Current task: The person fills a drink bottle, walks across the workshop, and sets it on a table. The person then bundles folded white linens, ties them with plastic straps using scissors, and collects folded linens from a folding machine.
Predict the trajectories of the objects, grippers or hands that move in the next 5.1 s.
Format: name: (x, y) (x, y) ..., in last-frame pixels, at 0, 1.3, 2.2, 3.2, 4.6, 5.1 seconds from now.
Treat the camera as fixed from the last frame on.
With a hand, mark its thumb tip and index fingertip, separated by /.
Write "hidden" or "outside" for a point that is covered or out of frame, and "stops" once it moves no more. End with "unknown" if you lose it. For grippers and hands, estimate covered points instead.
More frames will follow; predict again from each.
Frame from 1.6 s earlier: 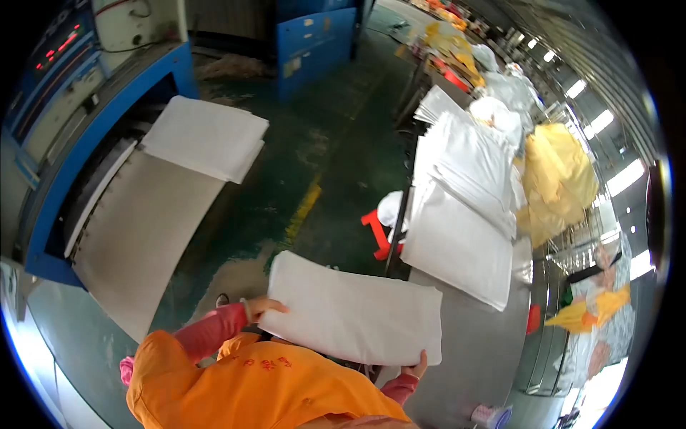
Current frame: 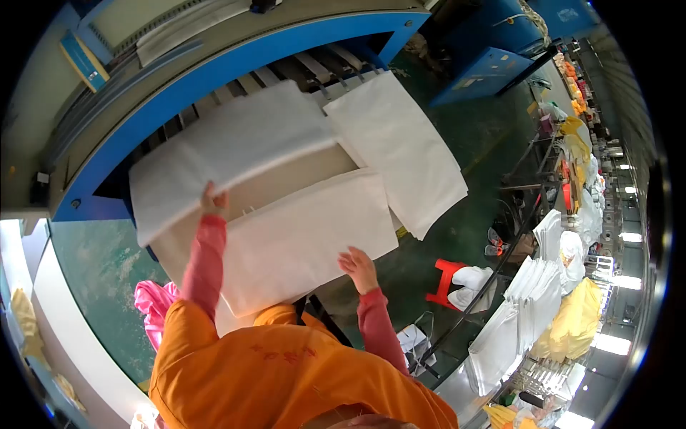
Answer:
folded white linen: (305, 241) (481, 419) (452, 402) stops
folded white linen: hidden (461, 412) (319, 251) (307, 240) (336, 281) (328, 267)
left hand: (209, 182)/(213, 183) (474, 403)/(477, 396) (309, 297)/(305, 293) (235, 254)/(227, 238) (218, 259)/(212, 254) (251, 314)/(249, 310)
right hand: (358, 256)/(351, 250) outside (417, 379)/(423, 373) (393, 352)/(393, 348) (361, 327)/(359, 329) (331, 280)/(325, 271)

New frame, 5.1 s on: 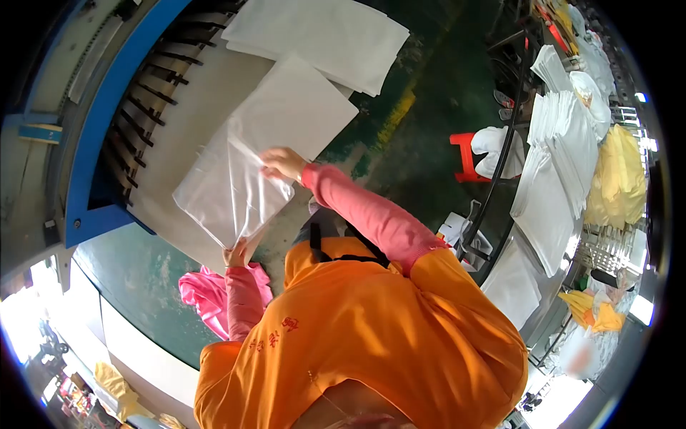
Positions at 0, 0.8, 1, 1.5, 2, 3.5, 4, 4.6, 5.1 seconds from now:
folded white linen: (263, 150) (339, 187) (480, 185) (570, 343) (530, 311) (566, 261) stops
stack of folded white linens: (542, 209) (542, 209) (542, 209) (542, 209) (542, 209) (539, 211) (534, 215) (524, 208) (522, 205)
left hand: (235, 239)/(235, 238) (168, 239)/(185, 243) (255, 198)/(271, 211) (530, 250)/(528, 267) (493, 309)/(488, 311) (571, 153)/(579, 156) (579, 149)/(586, 168) (571, 151)/(569, 158) (565, 154)/(564, 156)
right hand: (265, 159)/(262, 155) (362, 158)/(363, 151) (487, 183)/(488, 178) (563, 339)/(563, 334) (517, 336)/(516, 338) (534, 217)/(524, 216) (529, 234)/(520, 235) (523, 235)/(517, 237) (521, 235)/(515, 237)

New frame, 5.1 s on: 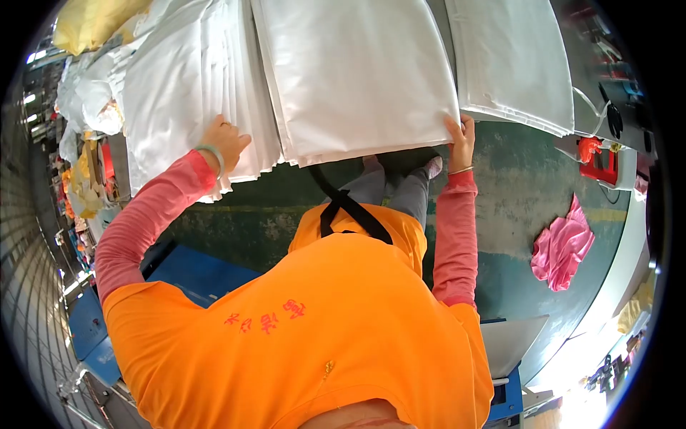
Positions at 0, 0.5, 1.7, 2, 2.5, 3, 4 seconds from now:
stack of folded white linens: (356, 75) (355, 78) (352, 81) (356, 81) (353, 85) stops
left hand: (234, 152)/(238, 146) (236, 152)/(243, 138) (258, 143)/(267, 127) (214, 124)/(220, 125) (222, 126)/(231, 123) (228, 126)/(234, 125) (245, 123)/(255, 121)

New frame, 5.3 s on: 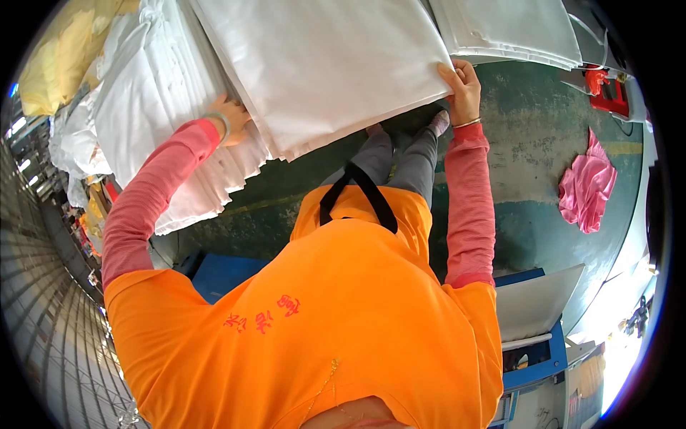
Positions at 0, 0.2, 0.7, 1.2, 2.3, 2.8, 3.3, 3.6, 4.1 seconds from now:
stack of folded white linens: (322, 62) (325, 60) (323, 57) (309, 38) (302, 0) (299, 5) outside outside (311, 11)
left hand: (240, 129)/(245, 118) (240, 134)/(247, 122) (238, 133)/(245, 125) (245, 147)/(251, 133) (313, 149)/(286, 89) (310, 144)/(287, 86) (311, 139)/(288, 86) (333, 129)/(306, 73) (506, 101)/(490, 31)
right hand: (443, 67)/(446, 63) (445, 66)/(448, 64) (445, 66)/(448, 63) (438, 73)/(441, 76) (407, 89)/(433, 61) (405, 90)/(420, 69) (405, 89)/(425, 75) (488, 66)/(483, 60) unknown

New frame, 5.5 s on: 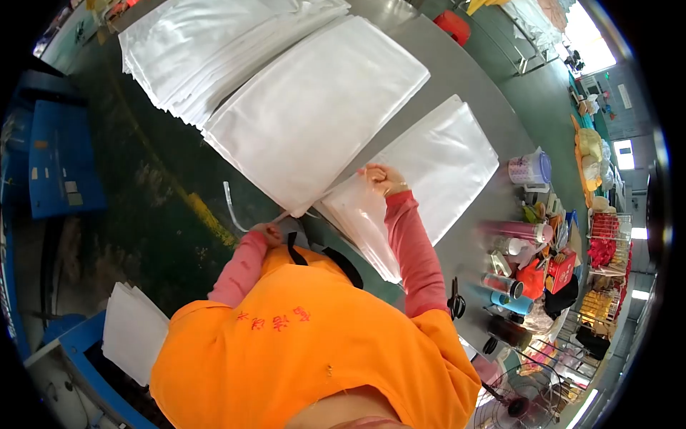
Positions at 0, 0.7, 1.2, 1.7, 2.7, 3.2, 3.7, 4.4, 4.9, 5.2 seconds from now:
white plastic strap: (281, 218) (279, 228) (278, 235) (195, 135) (366, 146) (346, 103) (329, 86) (319, 74) (320, 74) (318, 79)
left hand: (267, 225)/(264, 227) (242, 246)/(244, 240) (253, 243)/(261, 240) (209, 135)/(217, 131) (313, 24)/(310, 26) (382, 120)/(377, 124) (383, 136)/(381, 133) (377, 124)/(377, 124) (381, 115)/(379, 112) (350, 116)/(352, 118)
right hand: (371, 166)/(357, 167) (345, 183)/(332, 191) (357, 180)/(352, 184) (375, 145)/(376, 144) (397, 120)/(390, 118) (402, 142)/(394, 143) (385, 118)/(385, 127) (388, 130)/(383, 136) (393, 115)/(387, 116) (391, 124)/(391, 125)

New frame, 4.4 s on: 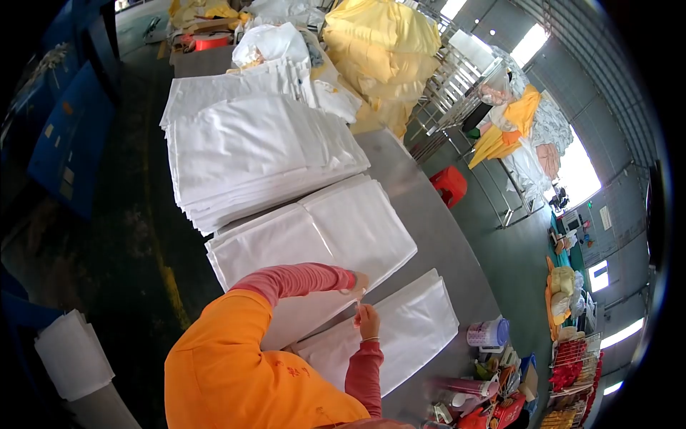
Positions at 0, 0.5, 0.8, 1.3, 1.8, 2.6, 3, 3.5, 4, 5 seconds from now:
white plastic strap: (324, 238) (324, 237) (321, 239) (325, 242) (323, 241) (322, 242) (322, 242) (320, 239) (320, 239) (327, 254)
left hand: (358, 297)/(358, 296) (364, 292)/(363, 290) (337, 285)/(339, 286) (356, 291)/(357, 291) (359, 291)/(358, 292) (361, 288)/(361, 287) (359, 280)/(359, 280) (352, 294)/(348, 290) (351, 294)/(351, 289) (348, 321)/(352, 317)
right hand: (365, 306)/(360, 309) (374, 291)/(368, 291) (370, 293)/(369, 295) (354, 295)/(367, 284) (363, 292)/(367, 287) (359, 293)/(365, 286) (360, 293)/(361, 288) (357, 290)/(355, 291) (363, 288)/(362, 293) (397, 424)/(409, 422)

